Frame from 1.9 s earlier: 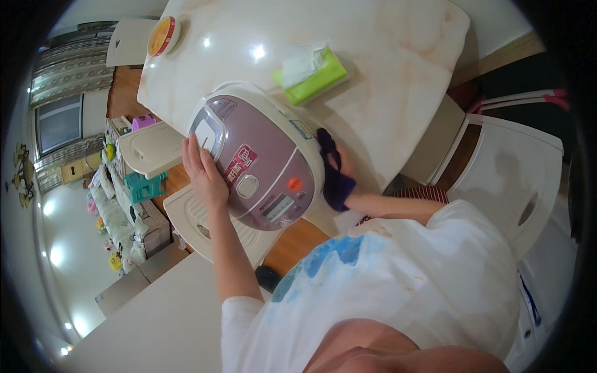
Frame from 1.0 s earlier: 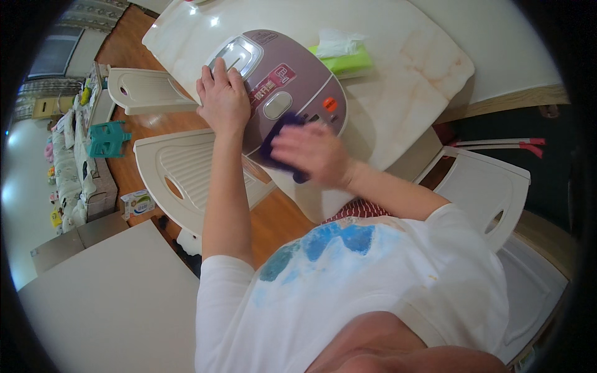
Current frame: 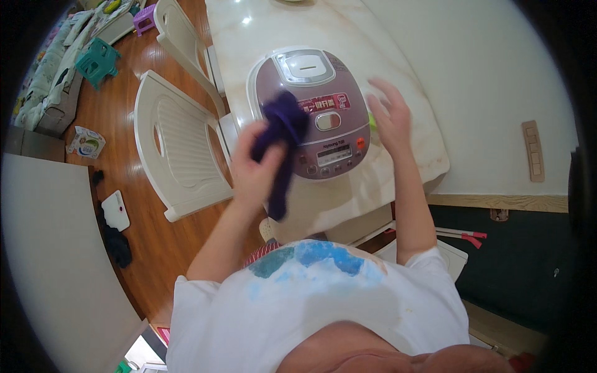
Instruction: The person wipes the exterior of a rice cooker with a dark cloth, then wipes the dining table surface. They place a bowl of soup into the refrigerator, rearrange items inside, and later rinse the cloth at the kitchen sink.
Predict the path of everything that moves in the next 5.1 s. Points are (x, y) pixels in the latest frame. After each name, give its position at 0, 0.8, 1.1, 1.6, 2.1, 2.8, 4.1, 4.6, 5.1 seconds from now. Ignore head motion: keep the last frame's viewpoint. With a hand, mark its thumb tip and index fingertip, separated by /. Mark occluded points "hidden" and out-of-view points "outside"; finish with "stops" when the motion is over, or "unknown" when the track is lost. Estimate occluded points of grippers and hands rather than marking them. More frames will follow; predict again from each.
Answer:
dark purple cloth: (283, 135) (294, 101) (273, 61) (309, 193) (264, 108) (252, 102) (274, 62) (298, 155) (349, 219)
left hand: (285, 150)/(273, 128) (300, 130)/(291, 112) (281, 75)/(274, 64) (303, 201)/(306, 185) (260, 109)/(260, 102) (300, 96)/(292, 67) (328, 66)/(329, 48) (313, 187)/(334, 173) (332, 173)/(349, 145)
right hand: (365, 100)/(369, 83) (340, 79)/(341, 61) (342, 69)/(345, 55) (344, 67)/(347, 54) (342, 68)/(345, 54) (339, 75)/(342, 57) (362, 70)/(362, 63) (367, 79)/(362, 76) (362, 186)/(346, 189)

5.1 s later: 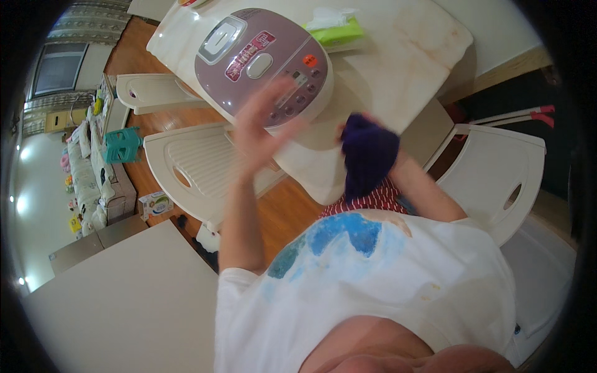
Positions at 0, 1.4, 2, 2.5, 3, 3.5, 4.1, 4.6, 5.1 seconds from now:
purple and white rice cooker: (263, 69) (261, 76) (264, 74) (261, 76) (260, 67) (262, 53) (271, 44) (269, 41) (265, 43)
dark purple cloth: (368, 154) (320, 94) (330, 56) (308, 52) (328, 68) (337, 50) (321, 9) (303, 74) (324, 29)
green tissue pack: (336, 31) (336, 31) (333, 10) outside stops
left hand: (301, 122)/(293, 86) (239, 51)/(223, 36) (239, 60)/(224, 41) (234, 61)/(221, 43) (238, 46)/(220, 34) (234, 39)/(220, 24) (240, 26)/(216, 19) stops
right hand: (364, 110)/(345, 124) (327, 77)/(330, 81) (327, 28)/(324, 34) (302, 51)/(300, 51) (312, 74)/(328, 55) (323, 50)/(331, 40) (310, 14)/(317, 5) (286, 82)/(323, 63) (320, 11)/(319, 14)

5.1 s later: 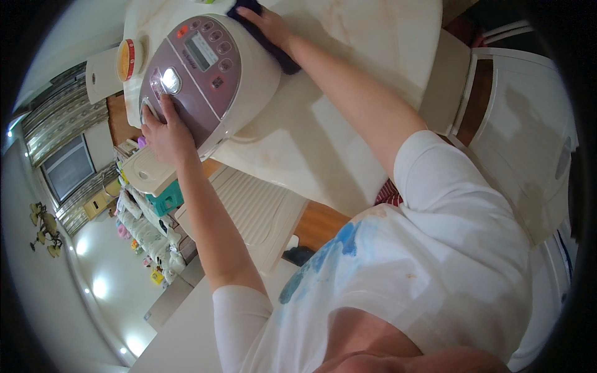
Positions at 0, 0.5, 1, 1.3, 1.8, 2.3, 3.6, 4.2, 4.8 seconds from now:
purple and white rice cooker: (207, 89) (214, 83) (213, 80) (202, 78) (207, 83) (208, 81) (197, 85) (189, 88) (198, 103)
dark purple cloth: (257, 26) (287, 37) (277, 37) (269, 35) (254, 4) (226, 94) (224, 5) (243, 83) (208, 42)
left hand: (166, 96)/(144, 106) (185, 110)/(157, 114) (156, 119)/(148, 113) (153, 112)/(145, 114) (165, 123)/(152, 125) (170, 124)/(148, 112) (169, 120)/(147, 116) (161, 114)/(147, 120) (145, 133)/(146, 127)
right hand: (234, 14)/(240, 11) (267, 6)/(271, 12) (268, 36)/(268, 22) (266, 19)/(270, 19) outside (224, 108)/(217, 74) (220, 10)/outside (235, 90)/(244, 68) (204, 38)/(210, 41)

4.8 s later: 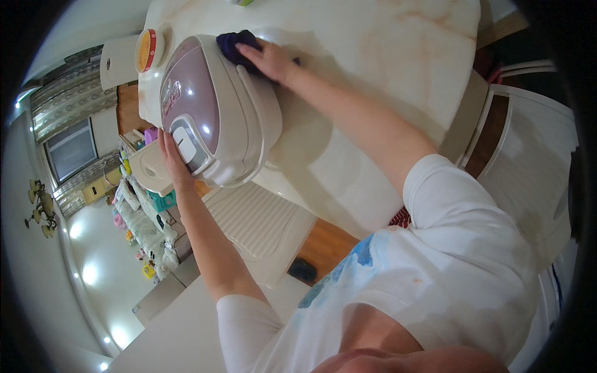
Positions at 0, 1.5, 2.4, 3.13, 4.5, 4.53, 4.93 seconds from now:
purple and white rice cooker: (220, 110) (215, 111) (222, 136) (223, 134) (224, 135) (224, 135) (212, 142)
dark purple cloth: (241, 48) (258, 143) (242, 99) (214, 92) (291, 178) (293, 180) (299, 163)
left hand: (163, 134)/(163, 126) (167, 136)/(163, 129) (196, 139)/(172, 128) (196, 143)/(172, 131) (188, 144)/(172, 135) (187, 145)/(172, 135) (253, 189)/(213, 174)
right hand: (238, 45)/(241, 48) (251, 157)/(264, 124) (214, 88)/(226, 63) (225, 98)/(221, 76) (278, 172)/(277, 155) (280, 173)/(277, 158) (288, 156)/(280, 152)

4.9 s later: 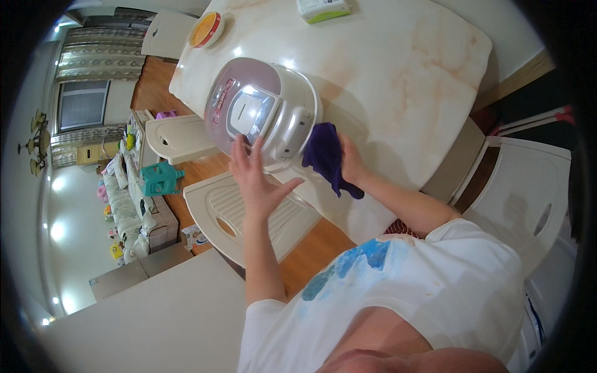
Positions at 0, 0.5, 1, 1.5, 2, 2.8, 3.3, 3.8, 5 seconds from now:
dark purple cloth: (326, 155) (327, 121) (283, 164) (346, 105) (316, 92) (320, 147) (307, 100) (328, 126) (340, 116)
left hand: (280, 166)/(256, 137) (216, 114)/(180, 122) (221, 110)/(182, 117) (216, 115)/(186, 129) (213, 133)/(213, 132) (227, 151)/(217, 139) (229, 149)/(218, 138) (233, 145)/(222, 136) (243, 146)/(225, 137)
right hand: (319, 146)/(312, 142) (323, 126)/(326, 102) (278, 182)/(271, 173) (344, 99)/(347, 87) (313, 93)/(314, 82) (311, 159)/(324, 139) (310, 110)/(316, 87) (336, 138)/(336, 120) (340, 107)/(344, 86)

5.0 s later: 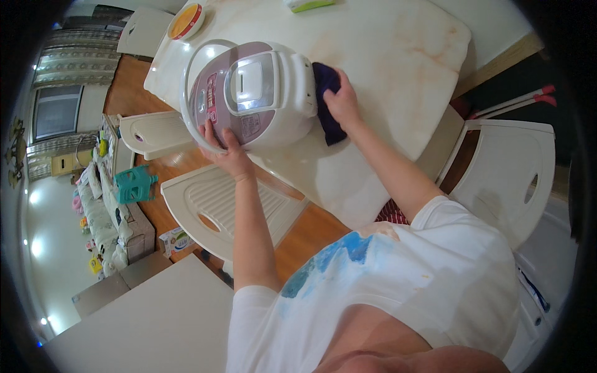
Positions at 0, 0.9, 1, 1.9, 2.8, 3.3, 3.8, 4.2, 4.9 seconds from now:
dark purple cloth: (326, 98) (319, 79) (291, 61) (280, 56) (293, 63) (301, 107) (309, 137) (346, 124) (349, 131)
left hand: (228, 129)/(208, 121) (229, 128)/(207, 121) (230, 128)/(208, 121) (231, 126)/(210, 119) (231, 125)/(210, 119) (232, 123)/(210, 118) (232, 125)/(208, 119) (217, 139)/(196, 139) (213, 96)/(196, 90)
right hand: (327, 89)/(331, 69) (320, 86)/(318, 62) (302, 77)/(298, 51) (284, 71)/(282, 42) (288, 61)/(281, 45) (308, 126)/(301, 106) (313, 135)/(315, 118) (349, 113)/(352, 93) (356, 123)/(358, 105)

